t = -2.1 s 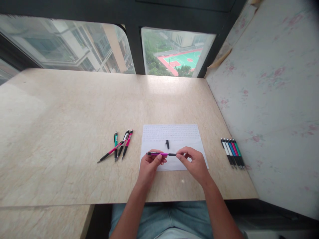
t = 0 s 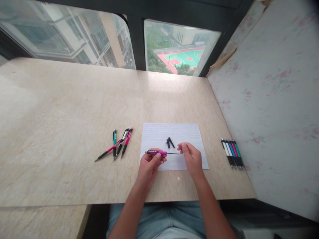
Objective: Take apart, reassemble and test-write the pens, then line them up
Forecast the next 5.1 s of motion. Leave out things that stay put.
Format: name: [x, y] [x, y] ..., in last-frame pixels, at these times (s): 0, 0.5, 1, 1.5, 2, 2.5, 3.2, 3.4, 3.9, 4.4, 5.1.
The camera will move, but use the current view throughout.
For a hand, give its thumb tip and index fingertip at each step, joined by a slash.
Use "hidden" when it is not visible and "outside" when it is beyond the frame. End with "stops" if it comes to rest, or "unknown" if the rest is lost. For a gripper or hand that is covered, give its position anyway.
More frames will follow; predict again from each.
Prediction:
purple pen body: [157, 153] [158, 153] [158, 151] [154, 149] [157, 150] [155, 150] [160, 153] [160, 153] [159, 153] [160, 153] [169, 147]
thin ink refill: [173, 153] [175, 157] [176, 156] [172, 150] [172, 155] [180, 144] stops
left hand: [162, 154]/[162, 152] [164, 154]/[162, 152] [162, 153]/[161, 151] [158, 149]/[155, 147] [161, 150]/[159, 149] [159, 151]/[158, 149] [165, 155]/[164, 153] [165, 155]/[164, 154] [164, 154]/[163, 152] [165, 155]/[164, 153] [167, 156]/[166, 153]
right hand: [183, 145]/[178, 147] [176, 158]/[174, 157] [179, 158]/[176, 158] [180, 145]/[178, 146] [176, 158]/[174, 160] [184, 149]/[182, 150] [172, 152]/[166, 155] [172, 152]/[167, 155] [182, 143]/[179, 143] [175, 154]/[171, 153] [174, 157]/[171, 157]

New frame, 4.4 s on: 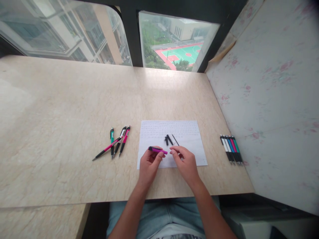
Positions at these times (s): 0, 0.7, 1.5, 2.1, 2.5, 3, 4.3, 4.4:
purple pen body: [158, 151] [168, 145] [183, 143] [183, 142] [181, 142] [157, 149] stops
left hand: [163, 152]/[162, 151] [165, 154]/[164, 151] [158, 151]/[160, 151] [158, 151]/[160, 151] [158, 151]/[160, 151] [159, 150]/[160, 151] [157, 149]/[158, 149] [157, 149]/[158, 149]
right hand: [173, 151]/[169, 150] [172, 154]/[169, 154] [192, 154]/[195, 165] [187, 150]/[188, 154] [184, 150]/[184, 151] [175, 154]/[171, 149] [177, 146]/[174, 145] [175, 148]/[172, 147]

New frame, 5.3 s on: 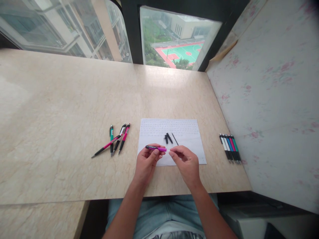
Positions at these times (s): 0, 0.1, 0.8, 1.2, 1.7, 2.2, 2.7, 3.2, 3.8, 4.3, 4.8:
thin ink refill: [176, 140] [176, 140] [176, 140] [176, 140] [176, 140] [176, 140] [178, 139] [175, 141] [180, 141] [179, 151] [172, 151]
right hand: [171, 152]/[170, 153] [171, 152]/[170, 153] [171, 152]/[170, 151] [171, 153]/[167, 150] [170, 152]/[168, 153] [177, 148]/[176, 151] [181, 145]/[181, 149] [181, 147]/[182, 149] [187, 149]/[187, 146] [190, 154]/[189, 154] [182, 153]/[180, 155]

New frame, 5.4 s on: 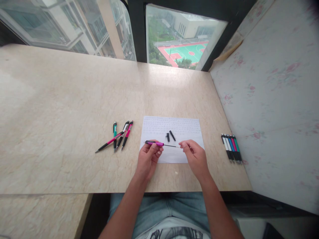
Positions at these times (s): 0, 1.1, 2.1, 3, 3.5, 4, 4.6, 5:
black pen barrel tube: [172, 135] [172, 135] [172, 135] [172, 135] [180, 136] [185, 144] [172, 146] [172, 148]
right hand: [185, 144]/[179, 146] [180, 140]/[180, 140] [183, 144]/[184, 143] [178, 142]/[177, 139] [183, 141]/[183, 141] [192, 146]/[191, 144] [179, 147]/[178, 146] [179, 148]/[178, 150]

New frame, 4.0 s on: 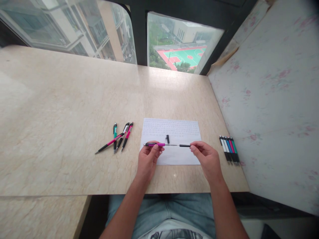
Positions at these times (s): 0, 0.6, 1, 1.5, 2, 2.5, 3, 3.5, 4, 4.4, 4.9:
black pen barrel tube: [185, 145] [172, 147] [172, 149] [172, 149] [173, 151] [174, 151] [171, 150] [168, 146] [168, 145] [170, 146] [170, 148]
black rubber pen grip: [168, 139] [168, 139] [168, 139] [168, 139] [168, 139] [168, 139] [168, 139] [168, 139] [178, 142] [183, 146] [174, 149]
left hand: [158, 145]/[158, 143] [161, 146]/[160, 144] [162, 147]/[162, 146] [164, 149]/[164, 147] [163, 148]/[163, 147] [164, 149]/[164, 147] [162, 148]/[162, 147] [156, 144]/[156, 145] [156, 144]/[156, 144] [158, 145]/[158, 144] [163, 148]/[163, 147]
right hand: [191, 147]/[191, 146] [179, 148]/[177, 147] [178, 149]/[178, 151] [179, 150]/[178, 153] [180, 149]/[179, 160] [179, 150]/[178, 159] [178, 149]/[178, 161] [169, 142]/[170, 140] [182, 145]/[181, 145] [187, 148]/[186, 146] [177, 151]/[176, 149]

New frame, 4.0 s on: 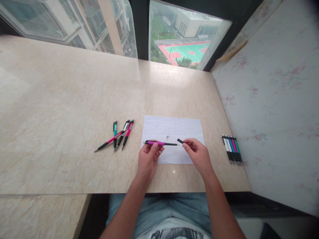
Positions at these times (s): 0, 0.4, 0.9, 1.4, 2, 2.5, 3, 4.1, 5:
purple pen body: [155, 143] [156, 143] [161, 146] [157, 144] [156, 143] [158, 143] [158, 143] [161, 145] [163, 145]
black rubber pen grip: [181, 141] [186, 146] [177, 148] [174, 145] [173, 144] [175, 144] [175, 144] [178, 149] [179, 149]
silver pen tip cone: [167, 137] [167, 137] [167, 137] [167, 137] [185, 143] [184, 145] [183, 146] hidden hidden
left hand: [158, 143]/[158, 143] [160, 143]/[160, 143] [165, 147]/[165, 146] [161, 144]/[161, 143] [160, 143]/[160, 142] [162, 144]/[161, 143] [162, 144]/[162, 143] [165, 147]/[165, 145] [167, 146]/[166, 145]
right hand: [185, 144]/[183, 143] [190, 147]/[189, 145] [179, 150]/[178, 148] [176, 143]/[172, 138] [186, 142]/[186, 142] [185, 146]/[184, 144] [183, 147]/[182, 144] [186, 145]/[183, 158] [185, 147]/[184, 160]

